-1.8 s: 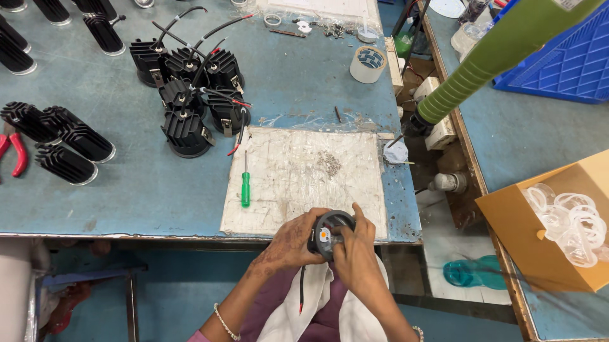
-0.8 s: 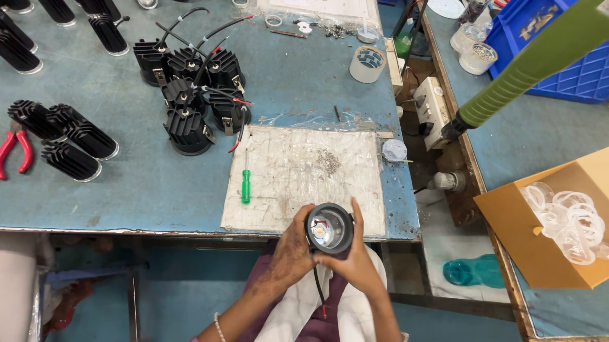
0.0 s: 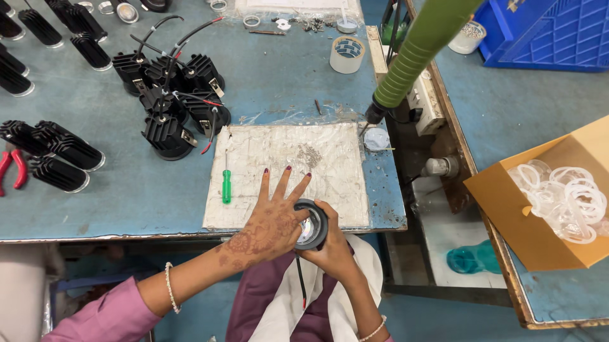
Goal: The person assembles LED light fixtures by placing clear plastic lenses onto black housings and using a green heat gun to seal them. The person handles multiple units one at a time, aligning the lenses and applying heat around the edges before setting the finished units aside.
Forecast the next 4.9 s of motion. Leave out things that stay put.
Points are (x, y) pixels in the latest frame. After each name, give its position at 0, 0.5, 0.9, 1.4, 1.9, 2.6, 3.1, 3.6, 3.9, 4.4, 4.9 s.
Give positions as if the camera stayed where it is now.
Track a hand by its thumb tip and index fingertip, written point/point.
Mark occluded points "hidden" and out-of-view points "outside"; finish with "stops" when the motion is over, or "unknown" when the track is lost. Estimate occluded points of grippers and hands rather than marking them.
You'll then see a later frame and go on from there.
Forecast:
black round LED housing with wire: (307, 225) (306, 226) (303, 224) (294, 227) (297, 225) (294, 223) (285, 183) (295, 182) stops
white translucent plastic ring: hidden hidden hidden hidden hidden hidden hidden hidden hidden (536, 168) (605, 157)
left hand: (298, 229)/(307, 217) (296, 229)/(302, 215) (290, 225)/(289, 215) (285, 243)/(285, 224) (290, 237)/(288, 225) (291, 235)/(286, 229) (387, 310)/(394, 287) outside outside outside/(312, 328) (223, 258)/(229, 243)
right hand: (293, 250)/(318, 202) (293, 251)/(315, 202) (289, 249)/(318, 201) (281, 249)/(310, 207) (281, 251)/(314, 207) (282, 247)/(309, 203) (274, 208)/(302, 162) (571, 156)/(580, 174) (514, 181)/(517, 153) (512, 175)/(518, 163) (578, 155)/(574, 148)

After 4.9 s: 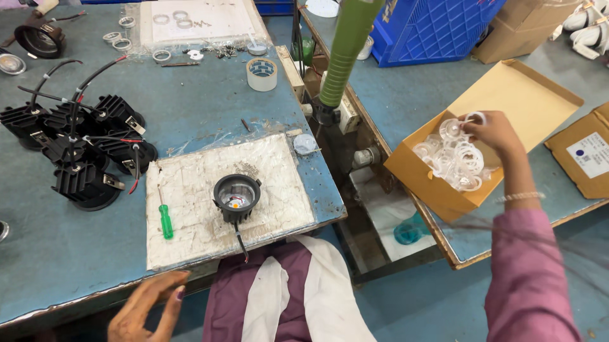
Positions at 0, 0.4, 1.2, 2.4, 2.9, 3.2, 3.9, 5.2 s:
clear plastic lens: (453, 131) (309, 279) (294, 269) (301, 269) (303, 276) (300, 286) (299, 289) (303, 268)
white translucent plastic ring: (474, 122) (337, 264) (322, 277) (298, 268) (303, 276) (300, 286) (299, 290) (303, 268)
left hand: (180, 291)/(183, 275) (282, 250)/(310, 239) (285, 243)/(313, 240) (291, 241)/(317, 234) (277, 241)/(315, 240) (270, 249)/(317, 233) (281, 250)/(292, 212) (299, 270)/(293, 252)
right hand: (457, 124)/(454, 119) (327, 270)/(314, 258) (326, 274)/(320, 262) (304, 259)/(302, 245) (309, 265)/(305, 257) (315, 272)/(311, 268) (313, 281)/(301, 268) (316, 265)/(312, 253)

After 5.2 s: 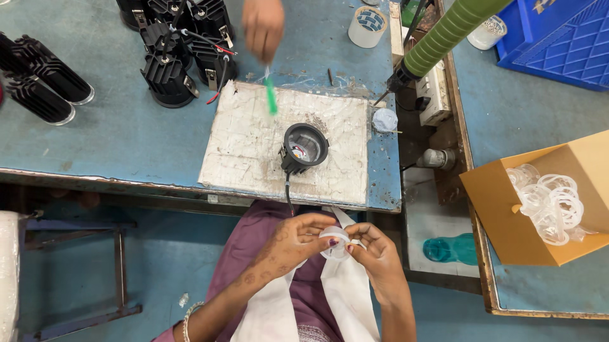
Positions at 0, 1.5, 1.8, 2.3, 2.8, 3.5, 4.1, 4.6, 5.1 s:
clear plastic lens: (334, 243) (334, 256) (336, 255) (338, 253) (335, 253) (325, 258) (325, 252) (324, 252) (332, 237)
white translucent plastic ring: (334, 243) (334, 256) (336, 255) (338, 253) (335, 253) (325, 258) (325, 252) (324, 252) (332, 237)
left hand: (330, 244)/(330, 224) (325, 254)/(320, 250) (319, 251)/(320, 248) (327, 247)/(324, 239) (323, 250)/(326, 231) (323, 252)/(326, 239) (321, 247)/(324, 235) (319, 247)/(321, 239) (319, 232)/(327, 223)
right hand: (348, 246)/(347, 233) (350, 257)/(348, 247) (352, 256)/(350, 244) (352, 250)/(351, 241) (347, 253)/(346, 242) (338, 255)/(335, 242) (339, 248)/(334, 236) (340, 251)/(331, 237) (348, 244)/(341, 227)

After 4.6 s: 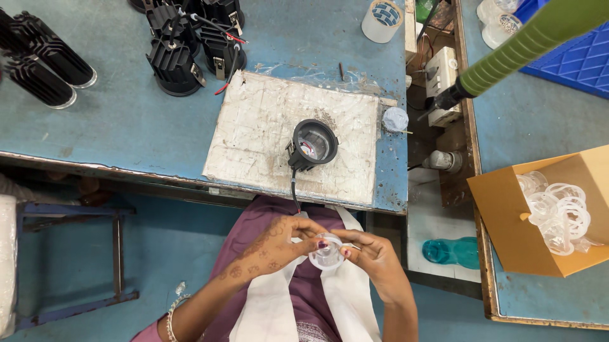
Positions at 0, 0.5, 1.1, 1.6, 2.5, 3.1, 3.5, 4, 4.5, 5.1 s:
black round LED housing with wire: (313, 144) (313, 144) (313, 144) (313, 144) (313, 144) (313, 144) (313, 144) (318, 130) (311, 188) (300, 196)
clear plastic lens: (326, 252) (335, 236) (335, 244) (340, 234) (347, 232) (343, 219) (367, 210) (358, 212) (348, 205) (316, 195)
white translucent plastic ring: (326, 252) (335, 236) (335, 244) (340, 234) (347, 232) (343, 219) (367, 210) (358, 212) (348, 205) (318, 195)
left hand: (322, 246)/(324, 237) (323, 231)/(331, 222) (326, 243)/(330, 231) (327, 233)/(331, 221) (330, 230)/(340, 228) (326, 223)/(340, 224) (301, 188)/(286, 145) (324, 159)/(305, 109) (315, 209)/(306, 162) (304, 224)/(309, 175)
right hand: (343, 251)/(334, 236) (352, 244)/(345, 227) (351, 257)/(340, 240) (351, 254)/(344, 232) (357, 256)/(350, 212) (359, 230)/(345, 210) (384, 228)/(377, 199) (372, 229)/(372, 203) (354, 226)/(362, 194) (320, 217)/(330, 186)

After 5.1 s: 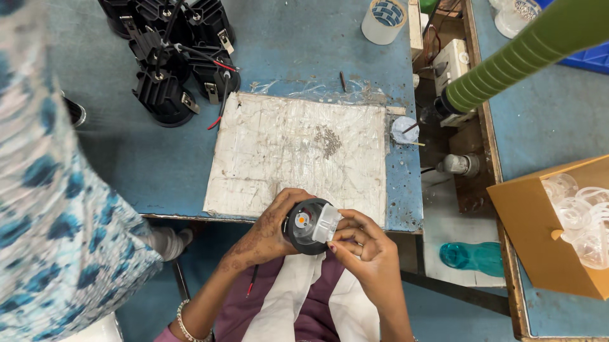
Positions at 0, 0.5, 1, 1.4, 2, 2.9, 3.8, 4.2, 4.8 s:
black round LED housing with wire: (308, 226) (308, 226) (308, 226) (308, 226) (305, 228) (305, 230) (309, 222) (320, 221) (330, 231)
clear plastic lens: (325, 223) (311, 227) (309, 225) (308, 224) (304, 225) (303, 225) (305, 220) (319, 219) (324, 229)
white translucent plastic ring: (327, 223) (311, 227) (309, 225) (308, 224) (304, 225) (303, 225) (305, 220) (319, 219) hidden
left hand: (314, 254)/(316, 201) (310, 251)/(312, 200) (308, 250)/(311, 199) (306, 250)/(310, 200) (305, 253)/(308, 202) (305, 255)/(308, 203) (309, 248)/(304, 192) (342, 245)/(309, 194) (320, 242)/(324, 216)
right hand: (331, 247)/(339, 212) (310, 245)/(323, 212) (307, 241)/(321, 212) (306, 240)/(320, 214) (299, 239)/(316, 212) (299, 239)/(314, 216) (337, 226)/(335, 206) (324, 253)/(337, 193) (328, 252)/(317, 209)

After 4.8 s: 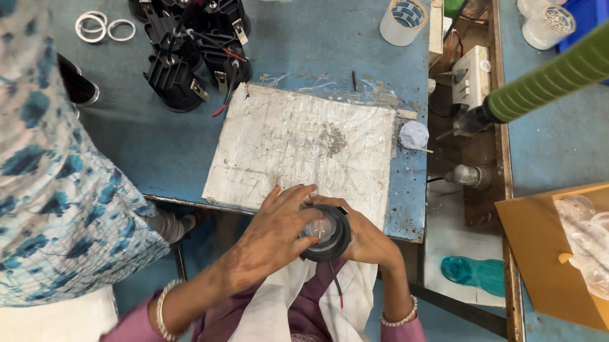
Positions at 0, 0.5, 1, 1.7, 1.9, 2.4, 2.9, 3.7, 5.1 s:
black round LED housing with wire: (324, 233) (331, 217) (328, 222) (327, 221) (327, 221) (327, 221) (330, 214) (329, 208) (329, 213)
clear plastic lens: (320, 230) (327, 216) (324, 221) (325, 220) (324, 219) (324, 220) (326, 215) stops
left hand: (314, 243)/(321, 217) (316, 222)/(325, 203) (316, 224)/(328, 200) (310, 230)/(320, 204) (309, 228)/(320, 203) (309, 227)/(325, 200) (311, 217)/(322, 200) stops
right hand: (321, 254)/(314, 208) (330, 240)/(317, 203) (327, 245)/(318, 209) (319, 244)/(314, 203) (318, 244)/(313, 201) (321, 245)/(316, 207) (358, 160)/(355, 150) (351, 143)/(351, 140) (423, 126)/(427, 126)

